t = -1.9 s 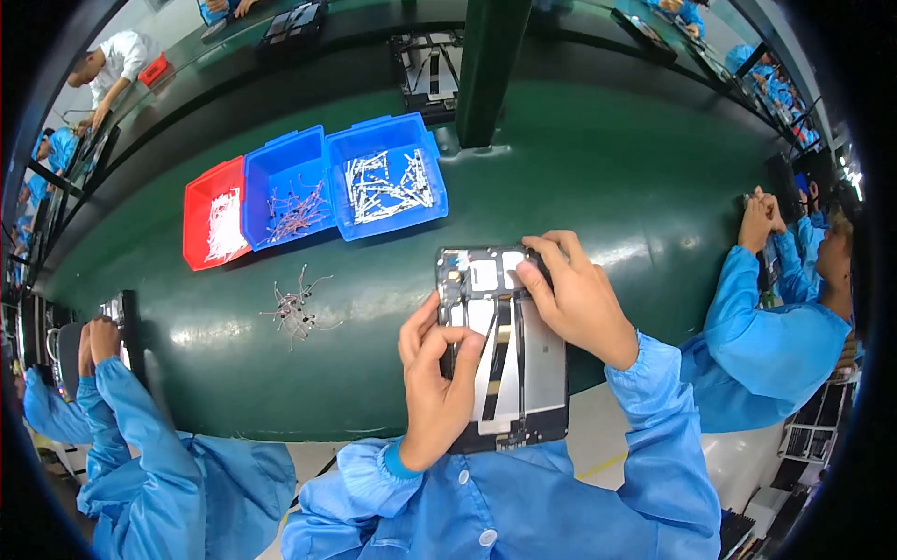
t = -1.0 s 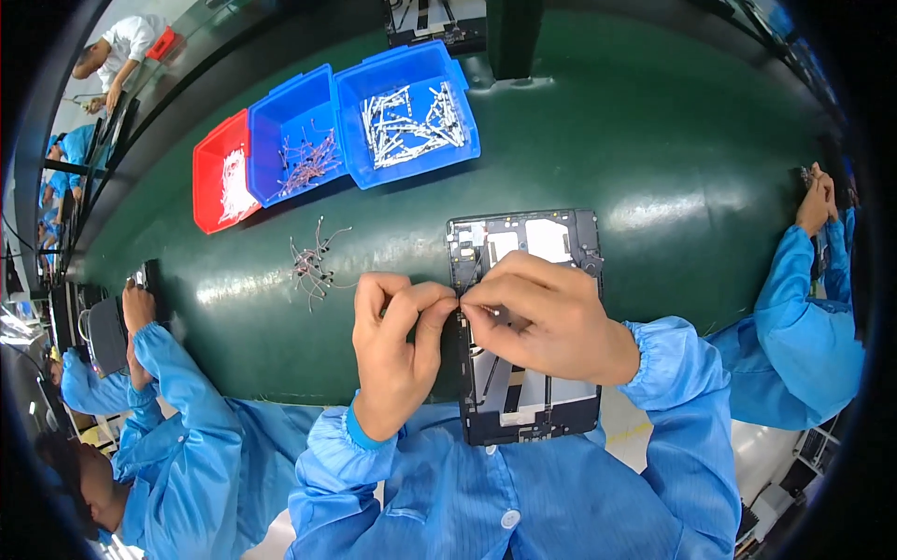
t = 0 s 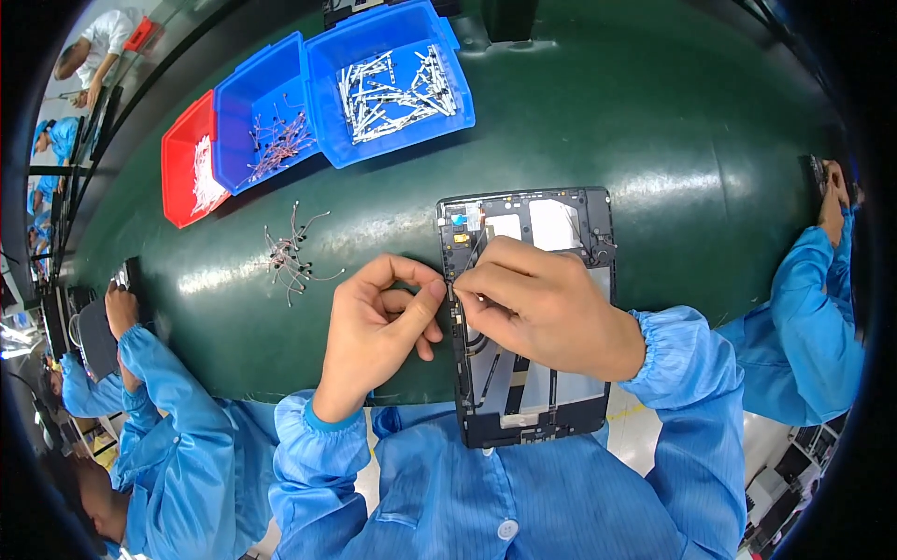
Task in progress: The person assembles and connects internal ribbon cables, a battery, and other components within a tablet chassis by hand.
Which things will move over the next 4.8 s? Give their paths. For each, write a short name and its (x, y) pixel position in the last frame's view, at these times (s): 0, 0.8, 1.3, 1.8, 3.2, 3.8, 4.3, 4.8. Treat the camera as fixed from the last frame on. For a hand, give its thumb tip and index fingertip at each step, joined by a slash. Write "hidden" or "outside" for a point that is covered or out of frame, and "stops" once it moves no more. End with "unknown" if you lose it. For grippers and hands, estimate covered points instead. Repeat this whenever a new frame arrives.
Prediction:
small wired microphone: (450, 286) (451, 286) (459, 287) (468, 273) hidden hidden hidden hidden
thin white button flex strip: hidden hidden hidden hidden (436, 240) (436, 248) (543, 235) (578, 300)
left hand: (441, 286)/(436, 285) (443, 286)/(435, 287) (443, 288)/(434, 285) (457, 279)/(443, 272) (445, 255)/(443, 255) (417, 251)/(423, 240) (183, 176)/(188, 176) (473, 344)/(440, 278)
right hand: (476, 302)/(473, 292) (475, 300)/(468, 291) (483, 303)/(483, 293) (491, 255)/(500, 245) (450, 245)/(451, 234) (464, 257)/(463, 249) (548, 238)/(554, 229) (580, 275)/(586, 274)

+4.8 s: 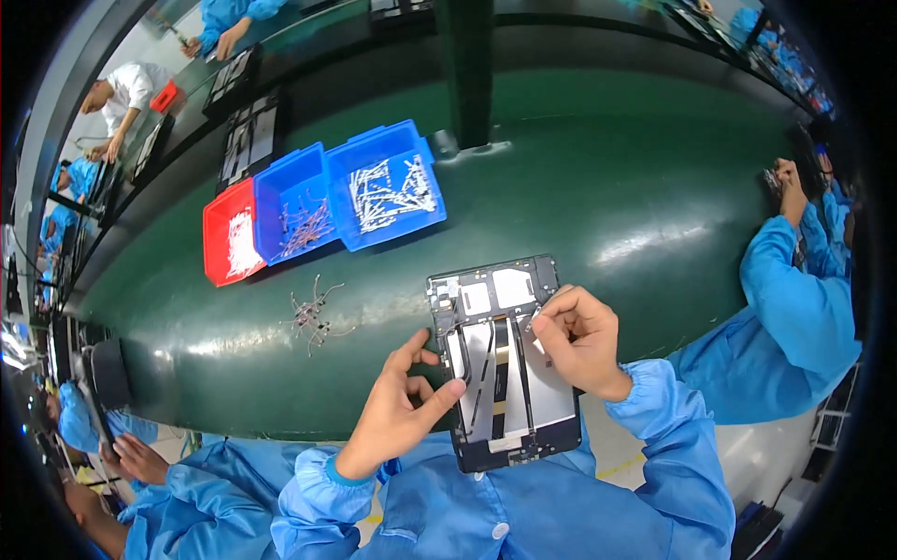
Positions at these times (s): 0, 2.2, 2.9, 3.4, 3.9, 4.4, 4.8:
open black tablet chassis: (505, 364) (483, 204) (504, 200) (503, 194) (508, 200) (503, 203) (453, 216)
thin white button flex strip: (538, 340) hidden (542, 282) (534, 275) (543, 280) (544, 277) hidden
left hand: (459, 380)/(433, 335) (501, 280)/(491, 241) (510, 269)/(495, 223) (501, 267)/(479, 203) (509, 267)/(475, 194) (511, 269)/(473, 194) (493, 283)/(481, 249)

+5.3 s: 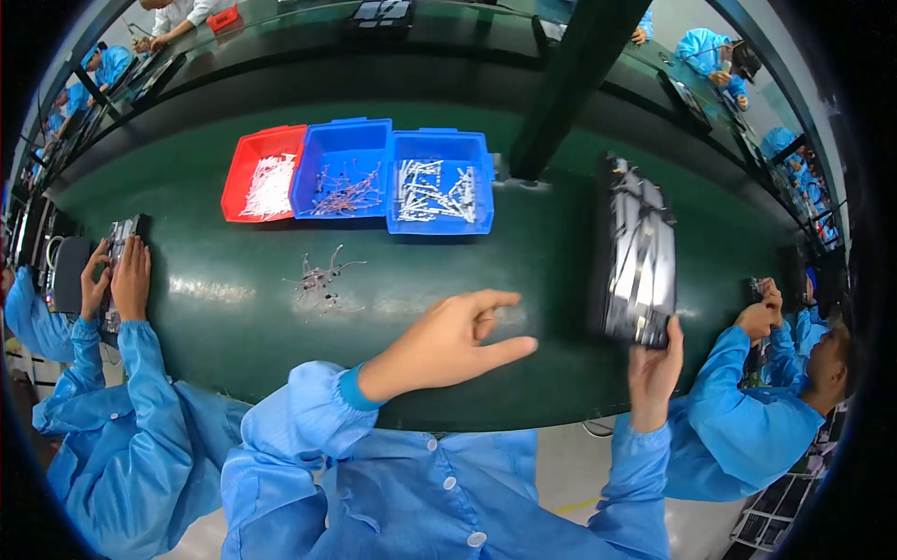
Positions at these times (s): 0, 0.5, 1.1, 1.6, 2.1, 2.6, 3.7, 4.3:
open black tablet chassis: (638, 252) (616, 127) stops
small wired microphone: hidden hidden hidden (330, 258) (491, 298) (498, 296) (506, 298) (510, 315)
left hand: (524, 341)/(508, 304) (316, 286)/(316, 271) (337, 271)/(332, 266) (327, 259)/(322, 255) (485, 292)/(479, 285) (492, 300)/(491, 290) (495, 306)/(499, 294) (486, 310)/(488, 304)
right hand: (675, 315)/(655, 310) (645, 171)/(642, 167) (608, 223)/(604, 214) (559, 270)/(552, 263) (526, 303)/(522, 293) (507, 313)/(502, 296) (510, 310)/(518, 301) (590, 294)/(589, 274)

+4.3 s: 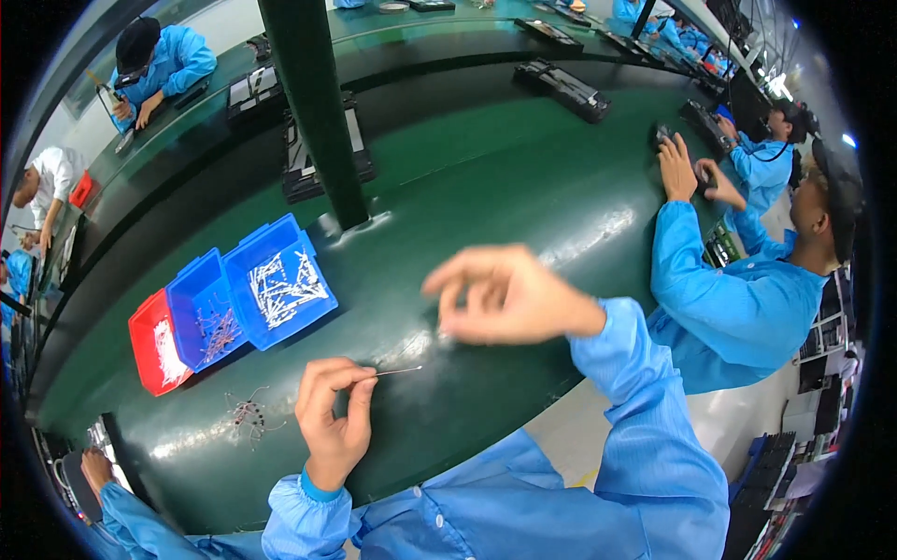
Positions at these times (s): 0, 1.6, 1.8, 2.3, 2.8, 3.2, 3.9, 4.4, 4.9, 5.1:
open black tablet chassis: (561, 88) (474, 260) (450, 352) (432, 406) (434, 417) stops
small wired microphone: (392, 371) (429, 351) (435, 349) (436, 412) (370, 413) (366, 410) (365, 396) stops
left hand: (369, 378)/(364, 374) (409, 355)/(408, 347) (429, 360)/(425, 352) (430, 419)/(424, 413) (362, 417)/(356, 411) (356, 415)/(349, 404) (357, 400)/(355, 401) (357, 401)/(353, 403) (358, 409)/(351, 404) (360, 409)/(352, 403)
right hand: (455, 312)/(447, 291) (486, 361)/(470, 346) (511, 397)/(494, 365) (426, 329)/(438, 296) (389, 432)/(379, 401) (383, 413)/(375, 405) (388, 404)/(383, 398) stops

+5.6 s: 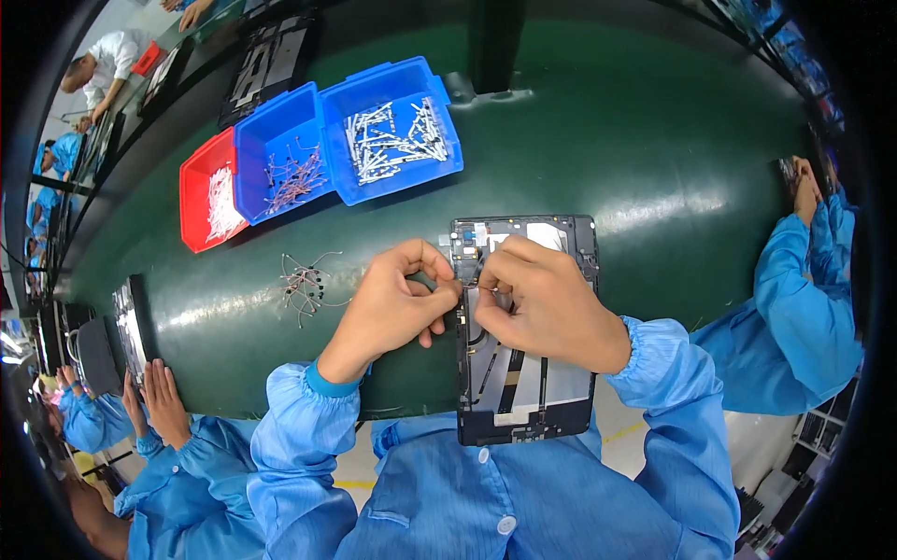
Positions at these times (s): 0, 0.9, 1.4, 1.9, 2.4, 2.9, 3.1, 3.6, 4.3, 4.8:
open black tablet chassis: (524, 332) (524, 332) (524, 332) (524, 332) (524, 332) (524, 332) (524, 332) (524, 332) (530, 314) (491, 151)
thin white button flex strip: hidden hidden (406, 191) (373, 197) (406, 217) (408, 252) (424, 237) (535, 231) (610, 250) (618, 251)
white backing paper strip: hidden hidden hidden hidden hidden (399, 250) (387, 213) hidden hidden hidden
left hand: (458, 289)/(445, 281) (416, 243)/(409, 243) (405, 207)/(405, 200) (370, 203)/(373, 205) (392, 237)/(389, 219) (384, 234)/(396, 243) (334, 209)/(349, 222) (282, 230)/(275, 217) (533, 331)/(534, 306) (530, 242)/(524, 207)
right hand: (491, 298)/(494, 291) (398, 146)/(403, 136) (425, 207)/(428, 205) (417, 147)/(419, 148) (425, 229)/(420, 229) (429, 257)/(427, 246) (440, 242)/(439, 229) (546, 229)/(546, 229) (624, 243)/(623, 250) (635, 248)/(635, 254)

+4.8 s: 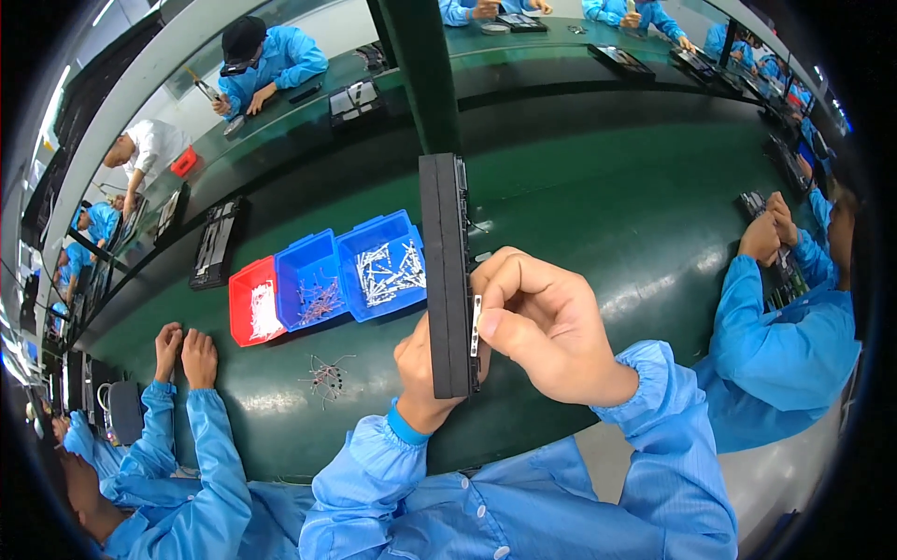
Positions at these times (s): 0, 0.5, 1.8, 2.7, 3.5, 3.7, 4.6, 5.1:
open black tablet chassis: (448, 276) (452, 266) (465, 275) (470, 270) (473, 272) (464, 273) (479, 400) (467, 403)
left hand: (481, 336)/(470, 312) (484, 323)/(471, 301) (483, 331)/(467, 291) (484, 331)/(462, 284) (485, 332)/(455, 278) (486, 335)/(460, 285) (447, 365)/(443, 335) (434, 353)/(448, 331)
right hand: (485, 322)/(489, 325) (480, 320)/(485, 320) (493, 311)/(490, 304) (486, 336)/(487, 282) (490, 340)/(492, 288) (485, 358)/(488, 292) (509, 413)/(493, 404) (489, 424)/(462, 426)

